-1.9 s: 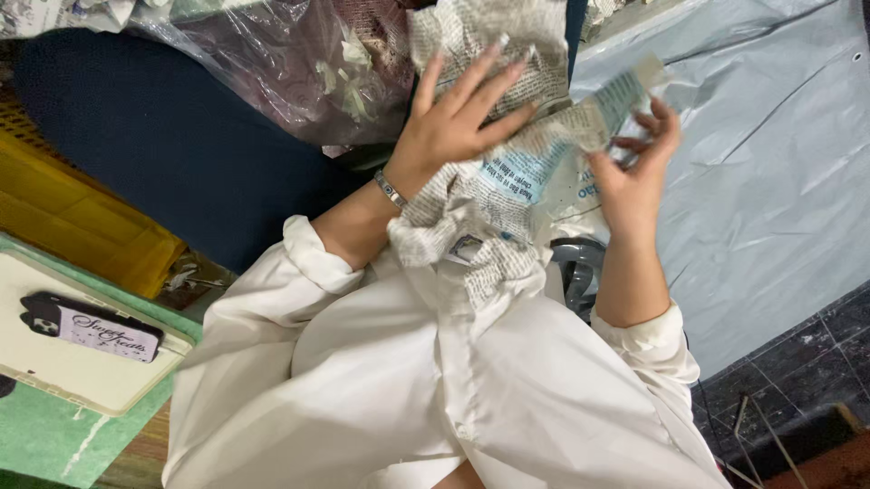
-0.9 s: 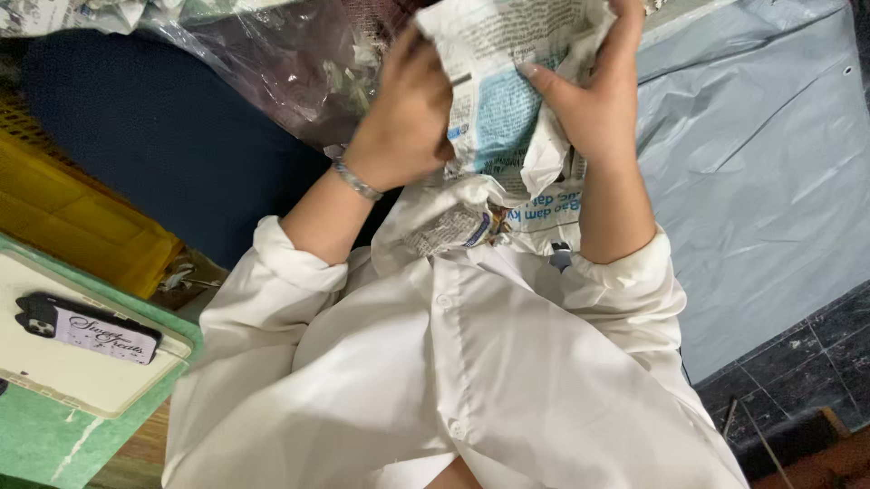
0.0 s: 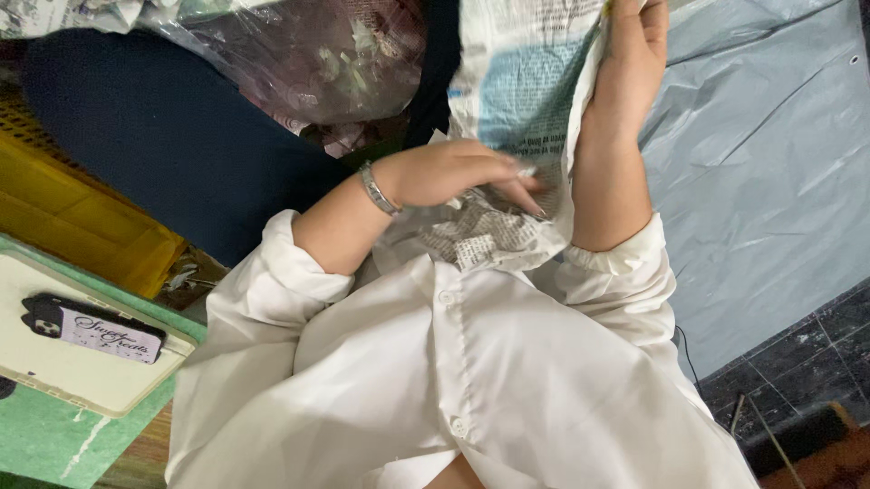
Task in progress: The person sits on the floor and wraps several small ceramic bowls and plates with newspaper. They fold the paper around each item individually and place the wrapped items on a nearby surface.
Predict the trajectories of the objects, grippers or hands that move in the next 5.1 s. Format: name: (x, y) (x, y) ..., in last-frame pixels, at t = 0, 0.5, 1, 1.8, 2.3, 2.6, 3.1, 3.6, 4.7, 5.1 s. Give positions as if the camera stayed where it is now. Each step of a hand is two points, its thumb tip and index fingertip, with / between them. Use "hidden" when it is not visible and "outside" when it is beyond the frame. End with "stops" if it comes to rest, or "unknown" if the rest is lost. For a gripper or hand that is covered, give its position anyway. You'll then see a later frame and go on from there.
newspaper sheet with blue panel: (523, 115) (535, 112) (527, 106) (530, 163) (529, 113) (505, 114) (507, 119) (508, 113) (508, 125) (508, 130)
left hand: (521, 175)/(534, 206) (509, 181)/(536, 170) (503, 190)/(538, 83) (450, 147)/(460, 149) (477, 153)/(465, 119) (461, 120)/(458, 109) (477, 159)/(460, 115) (520, 174)/(533, 95) (428, 165)/(474, 161) (452, 157)/(452, 132)
right hand: outside (679, 14)/outside (543, 161)/(532, 160) (558, 177)/(553, 152) (562, 159)/(557, 143) (562, 132)/(561, 114) (567, 114)/(567, 111) (630, 128)/(701, 89) (560, 194)/(560, 150) (552, 155)/(553, 142)

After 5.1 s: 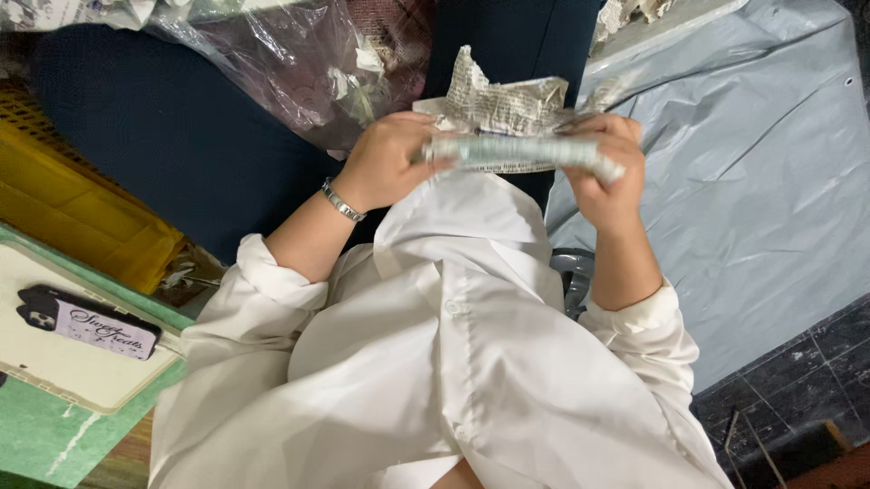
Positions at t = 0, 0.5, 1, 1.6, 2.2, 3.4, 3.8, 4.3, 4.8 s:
newspaper sheet with blue panel: (514, 136) (516, 109) (519, 106) (525, 102) (543, 98) (514, 89) (284, 57) outside outside
left hand: (458, 161)/(458, 136) (462, 92)/(434, 40) (527, 155)/(539, 90) (516, 145)/(473, 34) (513, 144)/(461, 35) (501, 102)/(443, 25) (287, 87)/(274, 67) (92, 36)/(136, 23) (103, 30)/(146, 24)
right hand: (556, 161)/(557, 149) (566, 84)/(609, 66) (515, 130)/(523, 88) (557, 97)/(600, 42) (536, 145)/(580, 109) (545, 105)/(565, 85) (402, 59)/(379, 20) outside outside

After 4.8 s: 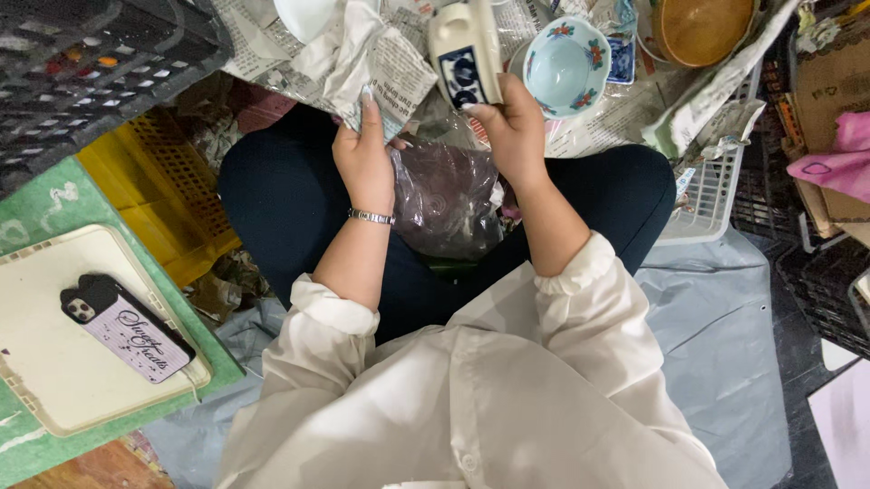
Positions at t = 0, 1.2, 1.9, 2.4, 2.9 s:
newspaper sheet with blue panel: (374, 71) (413, 79) (426, 39) hidden hidden
cream ceramic cup with blue pattern: (465, 54) (450, 32) outside outside outside
left hand: (368, 98)/(389, 103) (406, 79)/(390, 68) (437, 72)/(403, 45) (468, 45)/(466, 27) (457, 51)/(452, 18)
right hand: (470, 107)/(476, 85) (433, 89)/(440, 79) (449, 61)/(460, 25) unknown

